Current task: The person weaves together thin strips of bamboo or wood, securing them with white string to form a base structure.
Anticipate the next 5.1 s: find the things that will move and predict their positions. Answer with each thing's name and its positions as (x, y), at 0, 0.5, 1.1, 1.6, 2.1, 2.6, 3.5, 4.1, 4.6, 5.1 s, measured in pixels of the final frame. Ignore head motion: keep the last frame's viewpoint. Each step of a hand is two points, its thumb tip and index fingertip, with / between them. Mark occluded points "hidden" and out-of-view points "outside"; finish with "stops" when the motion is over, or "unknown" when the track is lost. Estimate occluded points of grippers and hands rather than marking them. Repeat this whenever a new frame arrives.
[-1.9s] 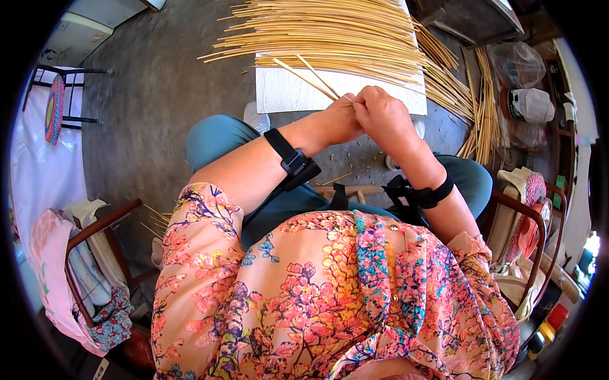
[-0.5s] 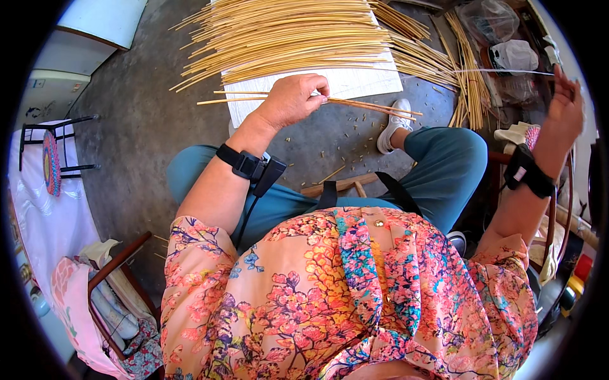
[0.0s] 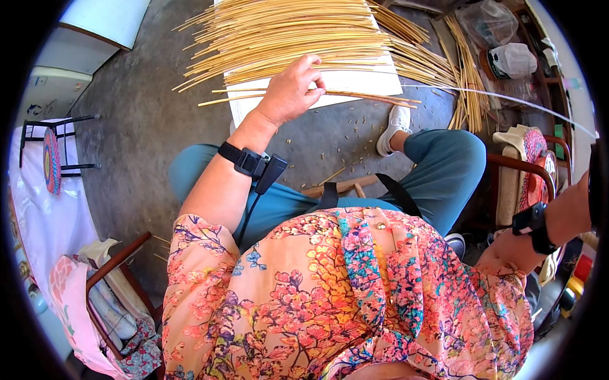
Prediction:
pair of bamboo sticks: (325, 93) (316, 73) (314, 67) (315, 71) (319, 79) (318, 79) (325, 93) (321, 77) (309, 53) (327, 60)
white string with needle: hidden hidden (342, 67) (321, 106) (321, 69) (323, 66) (354, 100) (341, 69) (306, 126) (337, 111)
left hand: (322, 90)/(319, 87) (312, 71)/(309, 71) (311, 65)/(307, 65) (312, 70)/(309, 68) (313, 77)/(317, 67) (313, 77)/(311, 61) (319, 90)/(322, 90) (319, 78)/(317, 78) (308, 55)/(309, 57) (324, 63)/(326, 62)

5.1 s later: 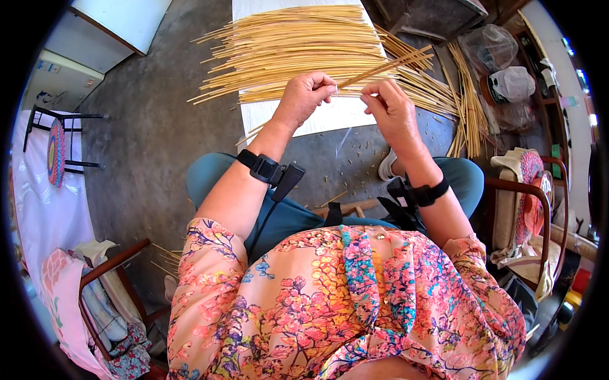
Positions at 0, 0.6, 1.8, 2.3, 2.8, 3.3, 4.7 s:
pair of bamboo sticks: (339, 86) (339, 95) (339, 112) (340, 120) (339, 120) (332, 98) (322, 77)
white string with needle: (346, 135) (342, 98) (346, 124) (345, 136) (338, 136) (327, 120) (327, 82)
left hand: (337, 89)/(338, 88) (342, 99)/(343, 98) (337, 112)/(338, 110) (339, 122)/(341, 120) (337, 120)/(339, 120) (328, 99)/(330, 98) (315, 78)/(317, 80)
right hand: (365, 98)/(369, 96) (345, 96)/(350, 95) (357, 100)/(356, 98) (354, 112)/(354, 109) (350, 122)/(346, 115) (367, 103)/(365, 104) (344, 95)/(341, 81)

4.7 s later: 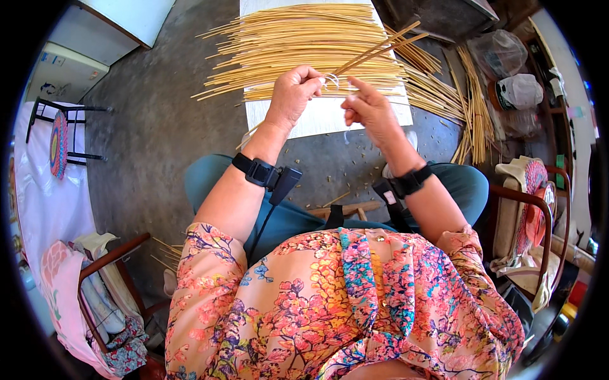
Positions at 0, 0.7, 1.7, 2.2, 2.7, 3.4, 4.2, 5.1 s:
pair of bamboo sticks: (329, 78) (327, 81) (327, 84) (332, 92) (331, 96) (332, 99) (333, 105) (330, 103)
white string with needle: (335, 84) (366, 98) (391, 109) (390, 111) (369, 136) (378, 130) (364, 139) (375, 128)
left hand: (323, 79)/(324, 81) (319, 81)/(317, 82) (323, 86)/(324, 82) (327, 91)/(328, 88) (329, 95)/(330, 92) (329, 97)/(332, 97) (329, 103)/(331, 102) (326, 101)/(327, 99)
right hand: (351, 98)/(349, 83) (393, 108)/(387, 113) (445, 107)/(437, 107) (450, 99)/(440, 101) (420, 104)/(407, 111) (436, 93)/(425, 95) (437, 101)/(425, 108) (447, 97)/(435, 97)

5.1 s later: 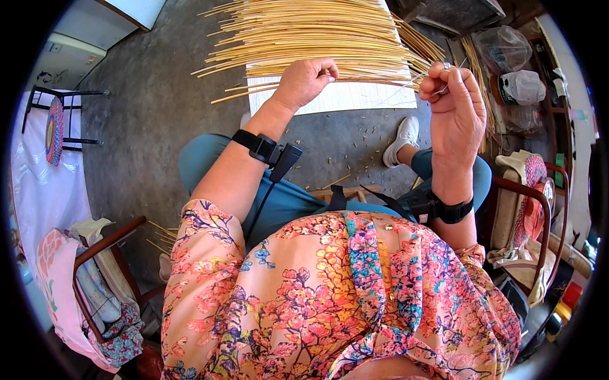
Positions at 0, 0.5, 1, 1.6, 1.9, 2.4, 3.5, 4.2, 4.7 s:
pair of bamboo sticks: (336, 80) (339, 83) (347, 81) (360, 83) (357, 85) (352, 85) stops
white string with needle: (385, 101) (381, 110) (395, 81) (402, 85) (396, 73) (393, 73) (381, 72) (452, 98) (435, 118)
left hand: (332, 77)/(333, 76) (336, 81)/(337, 79) (332, 84)/(338, 81) (339, 91)/(341, 91) (337, 92)/(338, 92) (333, 93)/(334, 89) (335, 91)/(333, 91) (325, 80)/(328, 80) (321, 81)/(319, 80)
right hand: (459, 74)/(447, 74) (445, 81)/(434, 87) (446, 53)/(437, 53) (441, 54)/(433, 53) (419, 50)/(408, 49) (407, 46)/(398, 46) (399, 51)/(392, 52) (535, 123)/(530, 115) (537, 149)/(533, 146)

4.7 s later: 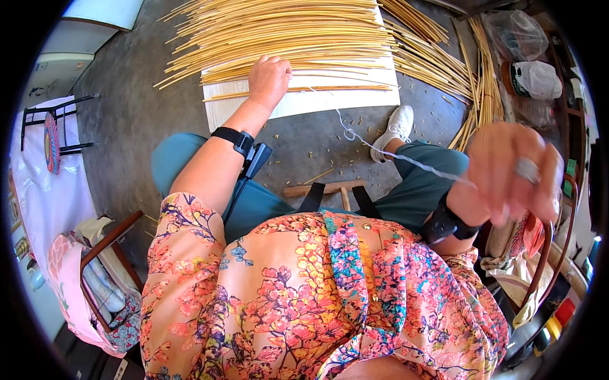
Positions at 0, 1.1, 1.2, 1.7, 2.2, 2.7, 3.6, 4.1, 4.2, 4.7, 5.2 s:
white string with needle: (381, 150) (338, 109) (339, 109) (341, 111) (337, 110) stops
left hand: (288, 76)/(285, 75) (285, 60)/(282, 61) (285, 60)/(283, 61) (284, 59)/(284, 59) (290, 74)/(289, 73) (290, 74)/(288, 73) (295, 76)/(292, 75) (298, 75)/(295, 75) (296, 75)/(296, 75) stops
right hand: (535, 219)/(530, 210) (443, 52)/(430, 48) (443, 51)/(430, 47) (442, 52)/(428, 49) (436, 49)/(422, 44) (452, 51)/(440, 41) (445, 50)/(433, 41) unknown

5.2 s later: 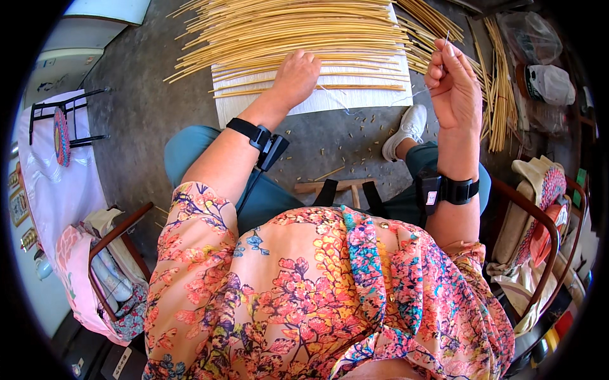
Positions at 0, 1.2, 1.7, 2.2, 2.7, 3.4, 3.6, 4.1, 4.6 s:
white string with needle: (349, 111) (346, 107) (335, 106) (321, 88) stops
single bamboo stick: (322, 74) (329, 64) (327, 65) (297, 51) (309, 64) (315, 66) stops
left hand: (312, 71)/(314, 67) (324, 69)/(320, 69) (324, 67)/(325, 70) (299, 54)/(299, 57) (310, 65)/(310, 66) stops
right hand: (451, 50)/(439, 42) (341, 62)/(337, 64) (340, 60)/(336, 65) (328, 74)/(328, 80) (325, 83)/(325, 87) (324, 87)/(323, 89) stops

